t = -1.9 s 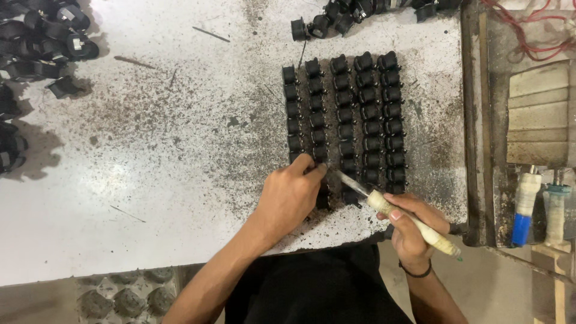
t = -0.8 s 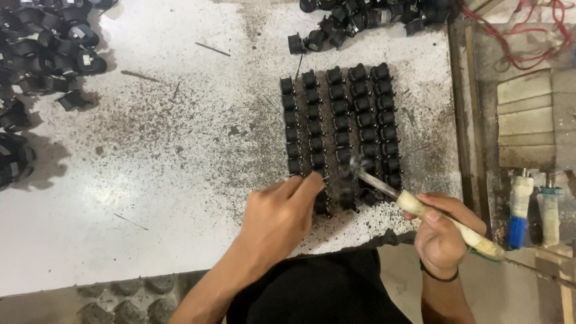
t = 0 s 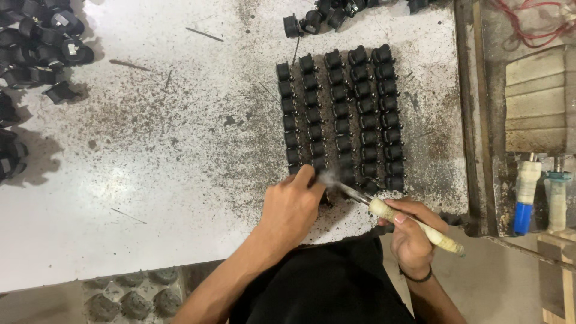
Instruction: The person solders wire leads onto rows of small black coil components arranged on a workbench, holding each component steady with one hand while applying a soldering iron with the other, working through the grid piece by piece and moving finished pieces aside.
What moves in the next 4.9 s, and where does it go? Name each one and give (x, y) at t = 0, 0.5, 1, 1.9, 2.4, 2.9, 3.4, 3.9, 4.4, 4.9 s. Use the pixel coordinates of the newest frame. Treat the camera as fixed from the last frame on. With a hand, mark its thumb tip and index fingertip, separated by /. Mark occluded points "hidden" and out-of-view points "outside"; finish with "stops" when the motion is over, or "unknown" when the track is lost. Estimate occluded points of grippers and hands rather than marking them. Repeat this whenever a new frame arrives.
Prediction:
soldering iron with cream taped handle: (396, 217) (402, 218) (395, 225) (400, 239) (398, 235) (399, 238) (396, 243) (436, 229) (421, 237) (425, 236)
left hand: (309, 197)/(319, 184) (311, 192)/(320, 179) (308, 190)/(320, 177) (308, 216)/(322, 197) (316, 213)/(322, 198) (312, 212)/(320, 197) (311, 209)/(321, 195) (332, 217)/(350, 191) (342, 209)/(355, 190) (346, 205)/(355, 190)
right hand: (401, 216)/(393, 202) (402, 219)/(397, 204) (396, 222)/(389, 206) (401, 240)/(394, 223) (403, 234)/(393, 219) (406, 237)/(398, 220) (396, 241)/(391, 224) (452, 232)/(438, 220) (429, 237)/(422, 223) (430, 238)/(424, 224)

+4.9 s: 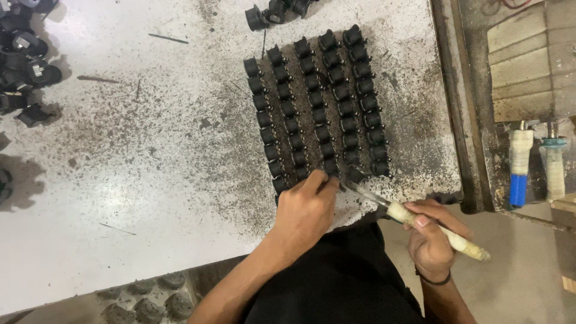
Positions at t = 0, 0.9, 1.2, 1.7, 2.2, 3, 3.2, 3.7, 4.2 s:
soldering iron with cream taped handle: (413, 220) (413, 223) (410, 222) (431, 217) (409, 204) (415, 199) (412, 200) (409, 201) (410, 185)
left hand: (327, 196)/(334, 181) (325, 196)/(335, 182) (325, 195)/(333, 180) (323, 209)/(333, 190) (318, 181)/(333, 158) (330, 179)/(331, 170) (322, 181)/(332, 165) (321, 177)/(331, 162) (321, 153)/(336, 133)
right hand: (419, 221)/(412, 207) (422, 221)/(417, 204) (416, 221)/(410, 205) (439, 218)/(429, 205) (415, 202)/(408, 189) (423, 196)/(413, 185) (422, 198)/(411, 188) (415, 198)/(407, 186) (419, 188)/(413, 170)

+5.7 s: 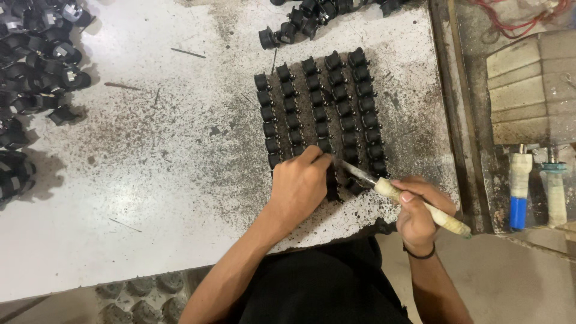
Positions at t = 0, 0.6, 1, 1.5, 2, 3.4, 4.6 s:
soldering iron with cream taped handle: (401, 196) (405, 178) (400, 175) (398, 174) (399, 174) (395, 159) (410, 155)
left hand: (316, 170)/(327, 158) (321, 144)/(337, 120) (319, 157)/(326, 145) (317, 156)/(322, 149) (320, 152)/(326, 145) (317, 133)/(326, 124) (318, 130)/(320, 125)
right hand: (409, 195)/(401, 185) (413, 179)/(408, 166) (406, 176)/(400, 163) (406, 172)/(397, 162) (410, 173)/(403, 160) (402, 157)/(393, 148) (418, 152)/(411, 142)

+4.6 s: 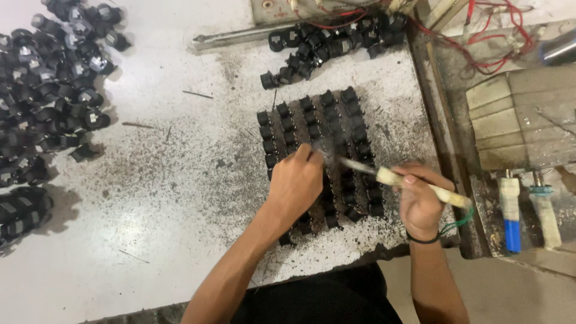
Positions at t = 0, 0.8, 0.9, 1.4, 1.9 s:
soldering iron with cream taped handle: (402, 182) (386, 165) stops
left hand: (315, 161)/(318, 156) (314, 147)/(318, 145) (315, 146)/(318, 145) (314, 152)/(318, 147) (312, 148)/(320, 137)
right hand: (410, 178)/(402, 169) (391, 162)/(382, 155) (392, 160)/(384, 154) (397, 159)/(390, 152) (392, 161)/(384, 154)

